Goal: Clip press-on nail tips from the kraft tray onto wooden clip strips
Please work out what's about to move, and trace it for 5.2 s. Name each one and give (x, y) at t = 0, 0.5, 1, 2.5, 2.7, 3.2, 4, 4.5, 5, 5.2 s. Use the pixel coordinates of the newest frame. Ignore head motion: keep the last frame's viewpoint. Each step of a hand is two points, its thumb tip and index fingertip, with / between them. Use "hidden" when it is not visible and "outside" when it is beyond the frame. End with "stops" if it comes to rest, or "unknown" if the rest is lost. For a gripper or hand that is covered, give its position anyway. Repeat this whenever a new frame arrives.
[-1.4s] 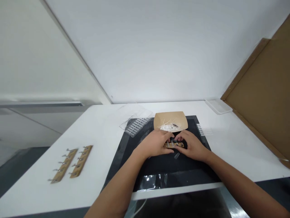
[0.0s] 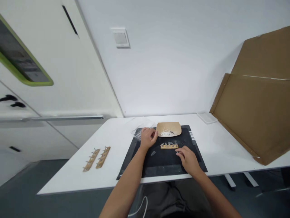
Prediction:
black nail file: (147, 141) (147, 141) (147, 141) (147, 141) (147, 141) (163, 123) (172, 128) (170, 125) stops
clear press-on nail tip: (177, 153) (177, 154) (174, 148) (176, 132) (177, 130) (176, 132) (175, 128) (172, 123) (169, 126) (170, 126)
left hand: (157, 132)/(156, 136) (168, 143)/(170, 142) (173, 149)/(176, 148) (142, 147)/(142, 148) (142, 147)/(141, 148) (160, 129)/(160, 125) (168, 133)/(171, 131) (167, 131)/(170, 129) (167, 131)/(169, 131) (167, 131)/(169, 132)

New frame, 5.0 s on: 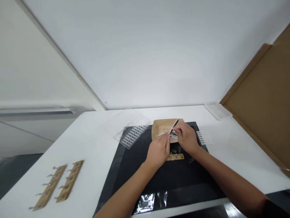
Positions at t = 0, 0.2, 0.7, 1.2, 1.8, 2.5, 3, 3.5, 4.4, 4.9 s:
left hand: (170, 137)/(172, 135) (170, 138)/(172, 136) (169, 137)/(172, 136) (169, 137)/(171, 137) (171, 139)/(174, 137) (173, 140)/(177, 137) (171, 138)/(174, 137) (171, 138)/(174, 138) stops

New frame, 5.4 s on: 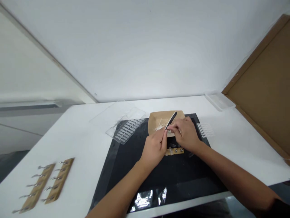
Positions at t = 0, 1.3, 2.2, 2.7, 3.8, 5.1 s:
black nail file: (171, 121) (142, 117) hidden hidden hidden hidden
clear press-on nail tip: (168, 128) (173, 127) (176, 142) (177, 148) (178, 146) (174, 148)
left hand: (168, 131)/(171, 133) (142, 124)/(138, 121) (176, 140)/(177, 139) (177, 147)/(173, 136) (176, 144)/(169, 139) (170, 142)/(164, 147)
right hand: (171, 120)/(173, 126) (174, 127)/(179, 130) (175, 144)/(184, 153) (175, 152)/(180, 154) (176, 155)/(177, 145) (174, 157)/(177, 148)

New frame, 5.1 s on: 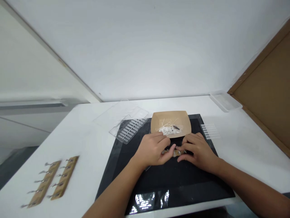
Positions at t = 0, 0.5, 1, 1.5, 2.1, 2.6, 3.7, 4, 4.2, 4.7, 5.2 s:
right hand: (177, 160)/(180, 151) (178, 161)/(177, 149) (184, 160)/(182, 148) (183, 161)/(183, 150) (185, 160)/(184, 150) (189, 153)/(187, 145) (211, 123)/(207, 124) (207, 126)/(206, 127) (204, 128)/(203, 127) (202, 134)/(198, 127) (202, 134)/(197, 128)

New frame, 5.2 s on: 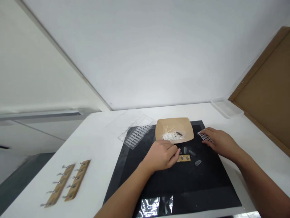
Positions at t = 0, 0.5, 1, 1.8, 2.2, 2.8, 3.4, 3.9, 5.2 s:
clear sheet of white adhesive dots: (206, 136) (205, 137) (204, 138) (203, 139) (203, 139) (203, 139) (203, 139) (203, 141) (199, 147)
right hand: (205, 140)/(200, 134) (203, 139)/(199, 135) (202, 139)/(199, 133) (202, 140)/(199, 136) (202, 139)/(199, 136) (202, 140)/(199, 136) (203, 139)/(199, 136) (203, 137)/(199, 136) (194, 146)/(193, 148)

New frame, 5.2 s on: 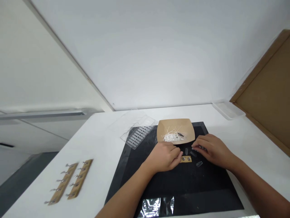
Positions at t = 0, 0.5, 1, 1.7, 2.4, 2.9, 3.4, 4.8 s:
clear sheet of white adhesive dots: (201, 148) (201, 149) (200, 150) (199, 150) (199, 152) (199, 152) (199, 153) (200, 154)
right hand: (195, 147)/(194, 149) (196, 149)/(194, 150) (195, 151)/(193, 151) (194, 150)/(193, 151) (194, 153)/(193, 153) (194, 154)/(193, 153) (194, 153)/(192, 154) (194, 148)/(196, 152)

